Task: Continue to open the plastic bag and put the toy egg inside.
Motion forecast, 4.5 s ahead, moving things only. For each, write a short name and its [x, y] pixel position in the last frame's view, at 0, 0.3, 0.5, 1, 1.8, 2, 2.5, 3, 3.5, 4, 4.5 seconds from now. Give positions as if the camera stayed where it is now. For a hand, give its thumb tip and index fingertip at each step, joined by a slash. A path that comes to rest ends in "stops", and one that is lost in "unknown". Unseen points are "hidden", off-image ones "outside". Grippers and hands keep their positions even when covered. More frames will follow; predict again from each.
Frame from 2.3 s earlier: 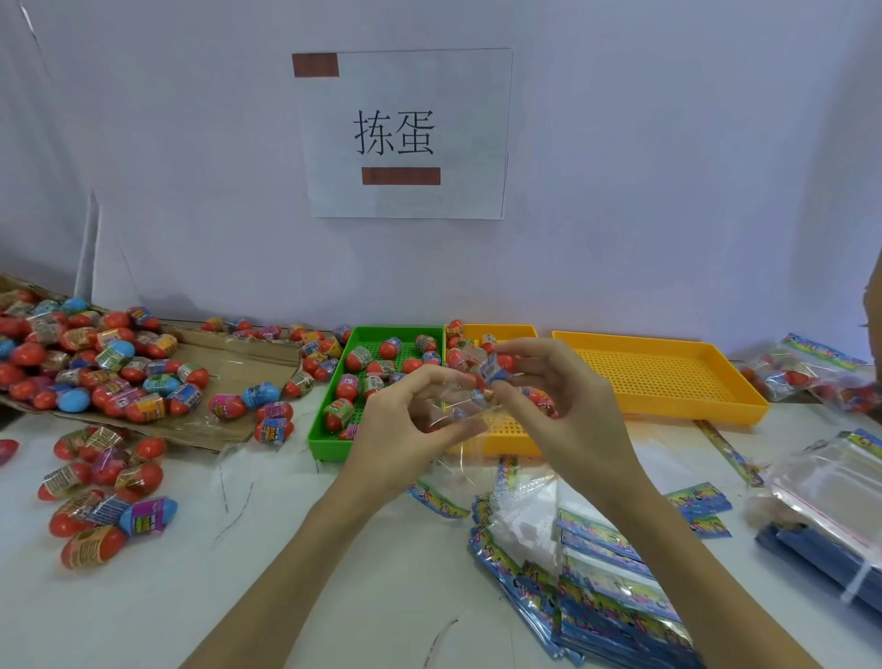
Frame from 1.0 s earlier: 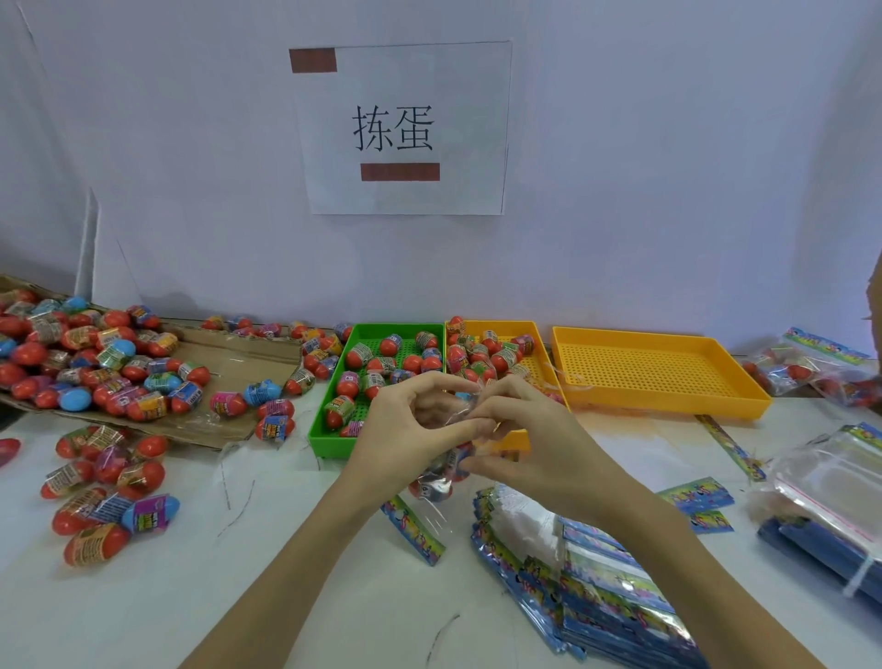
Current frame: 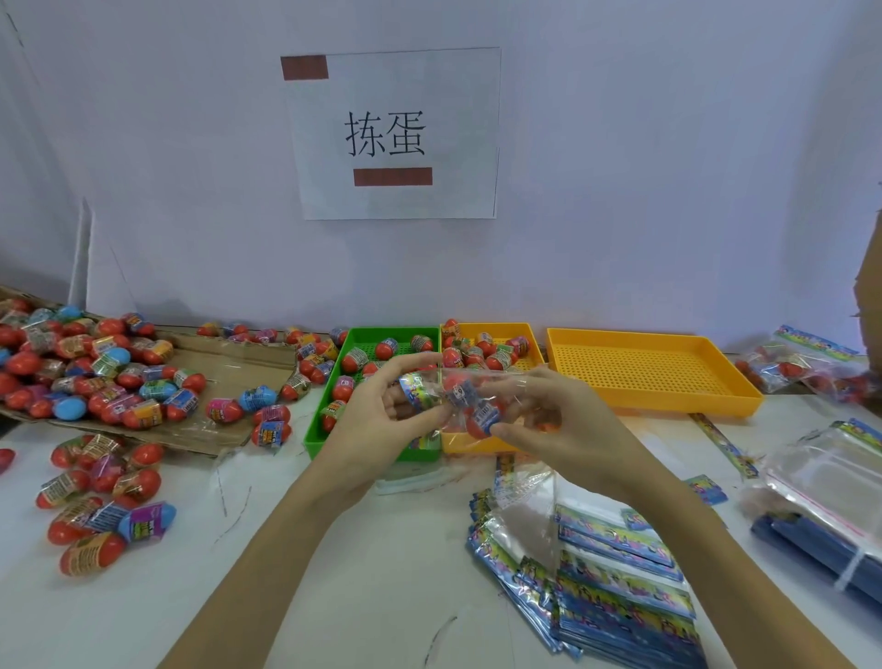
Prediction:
clear plastic bag with colorful header: [471, 401] [466, 403] [464, 397] [464, 391] [453, 406] [448, 403] [444, 399] [474, 444] [480, 437] [486, 422] [476, 419]
red toy egg with dark blue wrapper: [463, 390] [466, 389] [464, 387] [472, 379] [461, 394] [449, 395] [442, 385] [459, 452] [465, 452] [468, 446] hidden
red toy egg with blue wrapper: [484, 418] [478, 418] [477, 412] [471, 406] [469, 425] [467, 428] [458, 420] [490, 456] [498, 454] [496, 439] [490, 442]
left hand: [453, 409]/[445, 354] [447, 397]/[440, 384] [449, 393]/[442, 385] [454, 393]/[444, 377] [466, 413]/[454, 375] [465, 409]/[462, 381] [470, 385]/[467, 375] [475, 421]/[469, 399] [461, 393]/[461, 404] [486, 427]/[476, 394] [488, 430]/[473, 396]
right hand: [496, 425]/[481, 384] [494, 421]/[485, 397] [495, 409]/[491, 397] [483, 416]/[500, 409] [488, 391]/[468, 379] [490, 399]/[468, 385] [494, 402]/[486, 389] [517, 400]/[482, 397] [524, 396]/[490, 385] [559, 351]/[542, 320] [528, 407]/[531, 393]

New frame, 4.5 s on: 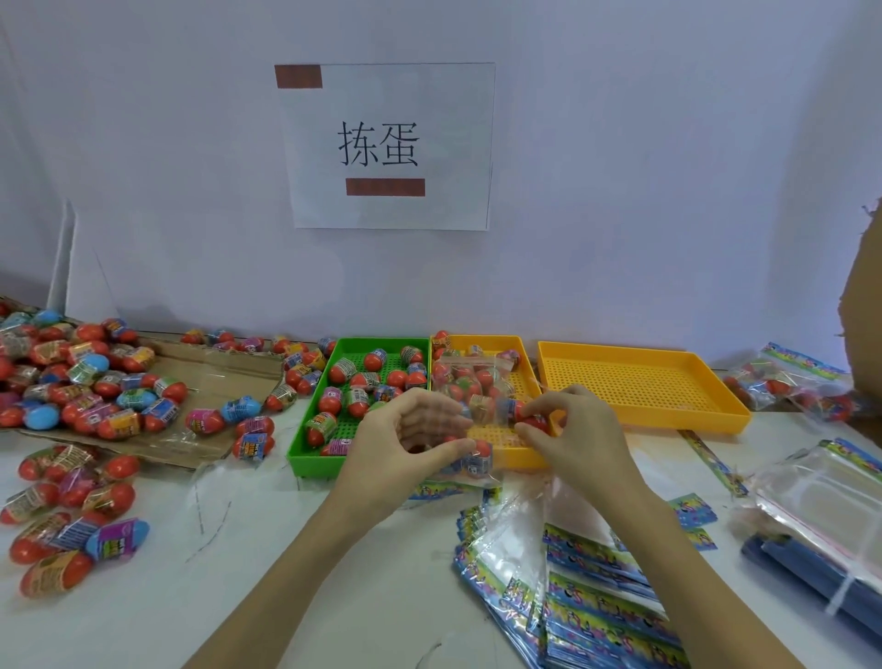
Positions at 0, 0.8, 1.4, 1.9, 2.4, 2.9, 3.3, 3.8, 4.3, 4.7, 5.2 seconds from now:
clear plastic bag with colorful header: [464, 435] [469, 450] [469, 461] [466, 465] [463, 466] [445, 448] [451, 453] stops
red toy egg with dark blue wrapper: hidden hidden hidden hidden hidden [431, 469] [437, 476] [442, 483] [440, 482] stops
red toy egg with blue wrapper: [478, 459] [483, 474] [482, 479] [479, 485] [480, 480] [459, 465] [466, 471] [472, 480] [470, 479] [467, 475] [464, 483]
red toy egg with pink wrapper: [536, 425] [524, 363] [485, 391] [469, 418] [452, 439] [432, 440] [440, 446] [445, 457] [444, 460] [441, 455] [437, 456]
red toy egg with blue wrapper: hidden hidden hidden hidden hidden hidden [501, 390] [501, 377] [474, 406] [478, 405] [466, 447]
left hand: [476, 447]/[462, 411] [477, 452]/[465, 414] [485, 460]/[473, 412] [480, 440]/[471, 401] [472, 433]/[468, 403] [436, 406]/[433, 389] [443, 408]/[439, 392] [458, 418]/[449, 396] [464, 428]/[456, 392] [456, 419]/[454, 389] [450, 416]/[451, 392]
right hand: [517, 422]/[520, 408] [540, 359]/[535, 338] [482, 410]/[485, 374] [469, 433]/[475, 398] [473, 425]/[452, 416] [510, 418]/[495, 409] [515, 390]/[514, 360] [507, 386]/[500, 352] [478, 425]/[464, 386] [478, 422]/[478, 384] [470, 433]/[467, 409]

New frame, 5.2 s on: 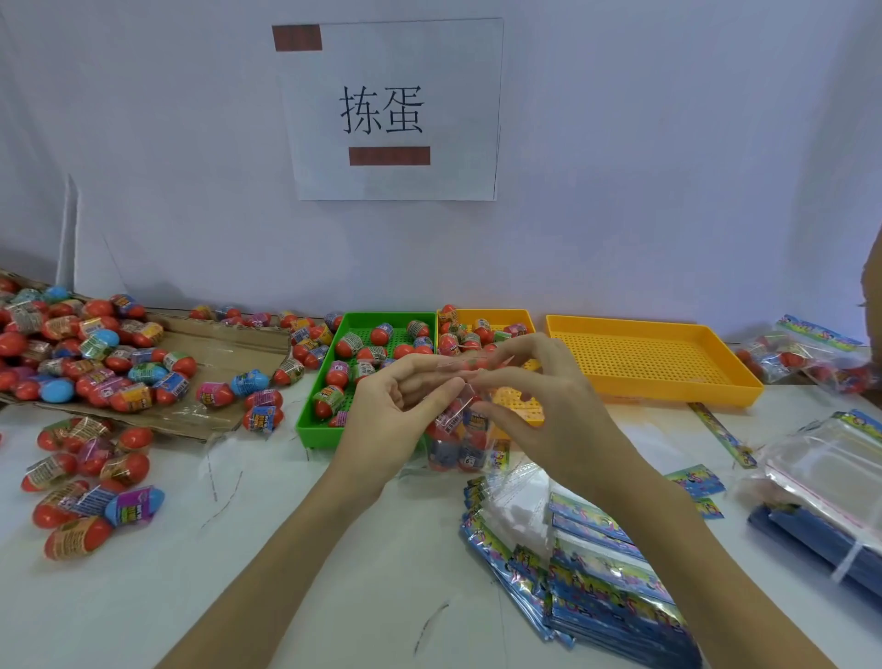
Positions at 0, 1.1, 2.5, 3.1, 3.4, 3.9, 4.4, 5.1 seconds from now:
clear plastic bag with colorful header: [459, 428] [478, 435] [479, 440] [489, 456] [480, 445] [467, 425] [470, 424] [462, 424]
red toy egg with dark blue wrapper: [442, 451] [469, 469] [471, 478] [480, 485] [469, 476] [457, 459] [456, 456] [448, 458]
red toy egg with blue wrapper: [471, 452] [502, 467] [502, 473] [510, 481] [498, 472] [486, 459] [485, 457] [478, 457]
red toy egg with pink wrapper: [444, 426] [462, 429] [465, 433] [472, 443] [462, 435] [450, 421] [451, 420] [443, 421]
red toy egg with blue wrapper: [473, 418] [494, 423] [495, 428] [500, 443] [494, 428] [482, 417] [484, 414] [474, 414]
left hand: [457, 387]/[458, 363] [441, 375]/[453, 380] [445, 388]/[461, 375] [458, 394]/[472, 383] [440, 387]/[458, 380] [429, 379]/[445, 372] [430, 376]/[449, 368] [437, 387]/[445, 366]
right hand: [477, 404]/[474, 381] [519, 370]/[510, 379] [552, 344]/[549, 347] [481, 386]/[479, 375] [535, 348]/[537, 358] [618, 353]/[622, 361] [555, 359]/[545, 336] [511, 384]/[506, 382]

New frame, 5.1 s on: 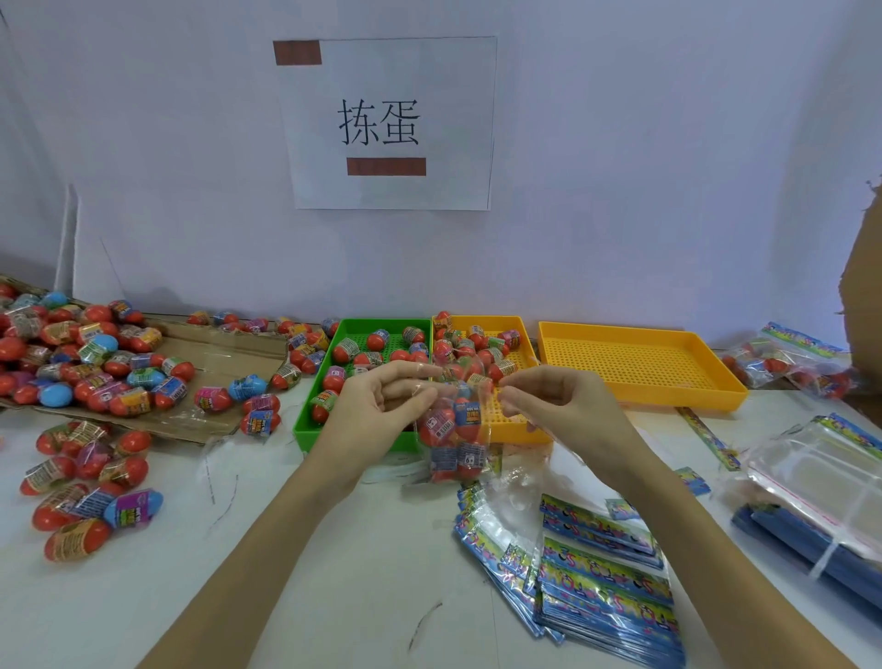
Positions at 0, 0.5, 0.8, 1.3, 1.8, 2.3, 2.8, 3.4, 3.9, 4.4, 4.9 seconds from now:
clear plastic bag with colorful header: [456, 428] [464, 432] [472, 435] [466, 437] [466, 438] [463, 429] [459, 432] [438, 419] [452, 400] [452, 417] [467, 417]
red toy egg with dark blue wrapper: [442, 461] [449, 458] [458, 467] [458, 464] [455, 462] [448, 454] [445, 458] [424, 443] [441, 418] [457, 443] [486, 434]
red toy egg with blue wrapper: [471, 459] [479, 458] [489, 462] [487, 462] [485, 460] [478, 455] [475, 455] [455, 431] [468, 397] [471, 417] [485, 399]
red toy egg with pink wrapper: [437, 425] [442, 425] [451, 431] [451, 431] [448, 428] [445, 421] [439, 425] [412, 417] [413, 400] [424, 431] [448, 442]
red toy egg with blue wrapper: [467, 418] [474, 418] [481, 420] [483, 423] [480, 423] [476, 418] [472, 417] [445, 397] [437, 372] [437, 402] [446, 404]
left hand: [432, 392]/[440, 371] [433, 392]/[438, 380] [429, 397]/[432, 383] [421, 407]/[432, 387] [415, 405]/[429, 398] [432, 408]/[439, 386] [431, 393]/[432, 368] [425, 383]/[425, 376] [413, 358]/[409, 358] [427, 374]/[431, 372] [433, 384]/[437, 388]
right hand: [503, 389]/[498, 387] [497, 389]/[491, 392] [505, 390]/[497, 381] [513, 398]/[503, 389] [525, 400]/[504, 394] [500, 408]/[497, 395] [497, 408]/[491, 396] [512, 410]/[508, 404] [517, 363]/[483, 421] [479, 400]/[490, 419] [506, 367]/[509, 389]

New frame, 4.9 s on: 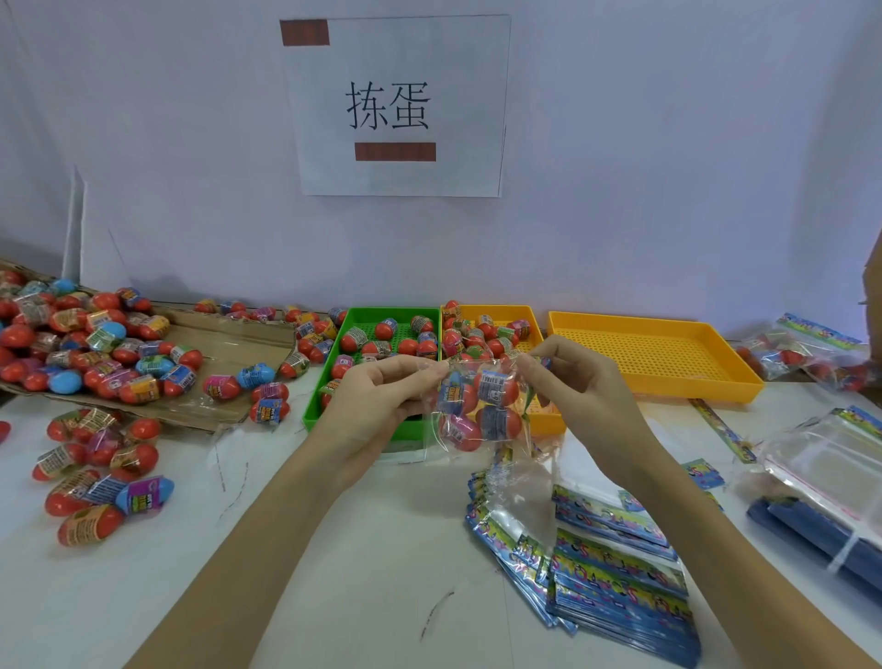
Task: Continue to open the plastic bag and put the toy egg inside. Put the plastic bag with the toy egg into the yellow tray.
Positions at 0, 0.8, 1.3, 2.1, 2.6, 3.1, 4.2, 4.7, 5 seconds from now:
clear plastic bag with colorful header: [480, 407] [481, 353] [480, 349] [472, 385] [460, 368] [473, 372] [821, 341] stops
clear plastic bag with colorful header: hidden hidden hidden hidden hidden hidden [625, 463] [607, 454] [615, 408]
red toy egg with dark blue wrapper: [499, 423] [498, 358] hidden hidden hidden hidden hidden hidden hidden
red toy egg with blue wrapper: [498, 389] [485, 335] hidden hidden hidden hidden hidden hidden hidden
red toy egg with pink wrapper: [460, 432] [466, 376] [461, 371] [483, 419] [467, 403] [475, 411] hidden hidden hidden
red toy egg with blue wrapper: [458, 393] [451, 354] [458, 336] hidden hidden hidden hidden hidden hidden
left hand: [445, 373]/[449, 377] [478, 398]/[448, 325] [459, 395]/[423, 304] [448, 359]/[452, 364] [419, 345]/[420, 346] [426, 343]/[429, 341] [463, 386]/[461, 384] [468, 391]/[471, 386] [469, 391]/[473, 388]
right hand: [519, 356]/[522, 379] [528, 362]/[518, 358] [537, 357]/[534, 349] [501, 376]/[490, 414] [472, 421]/[467, 419] [487, 395]/[477, 427] [583, 355]/[577, 368] [609, 417]/[602, 420] [599, 339]/[597, 346]

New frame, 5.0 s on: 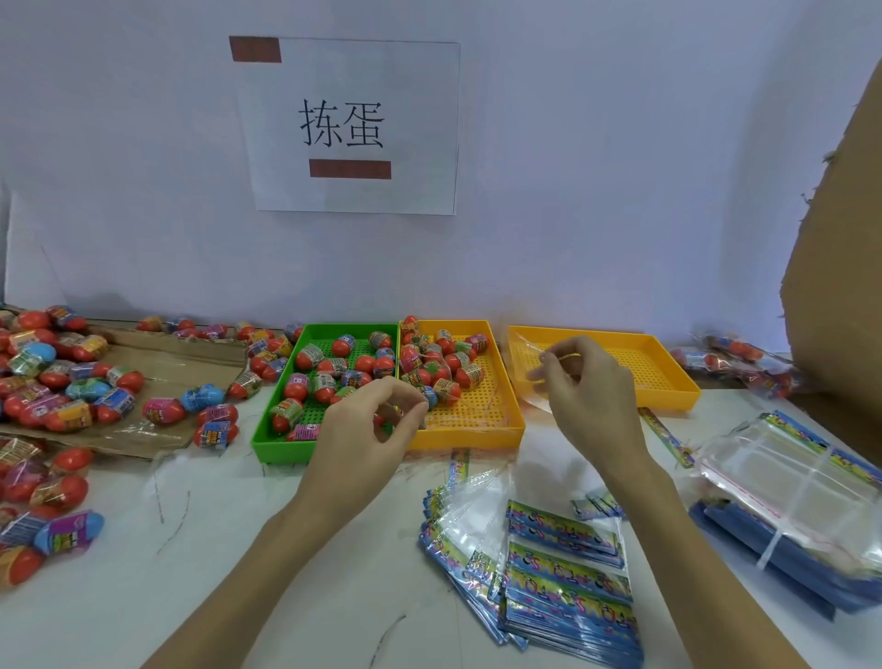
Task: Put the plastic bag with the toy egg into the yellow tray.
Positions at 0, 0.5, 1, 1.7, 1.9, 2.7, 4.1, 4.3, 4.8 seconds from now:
clear plastic bag with colorful header: [562, 421] [446, 409] [433, 426] [446, 422] [445, 432] [428, 431] [433, 426] [430, 437] [414, 421]
left hand: [422, 408]/[426, 405] [412, 388]/[417, 395] [421, 406]/[422, 417] [420, 420]/[413, 435] [436, 421]/[439, 428] [438, 408]/[428, 402] [458, 457]/[447, 394] [469, 461]/[456, 394] [421, 410]/[405, 383]
right hand: [548, 353]/[546, 360] [473, 370]/[451, 379] [485, 357]/[477, 342] [470, 355]/[449, 403] [438, 398]/[442, 411] [465, 385]/[485, 353] [456, 416]/[458, 428] [432, 433]/[436, 442] [490, 363]/[474, 358]

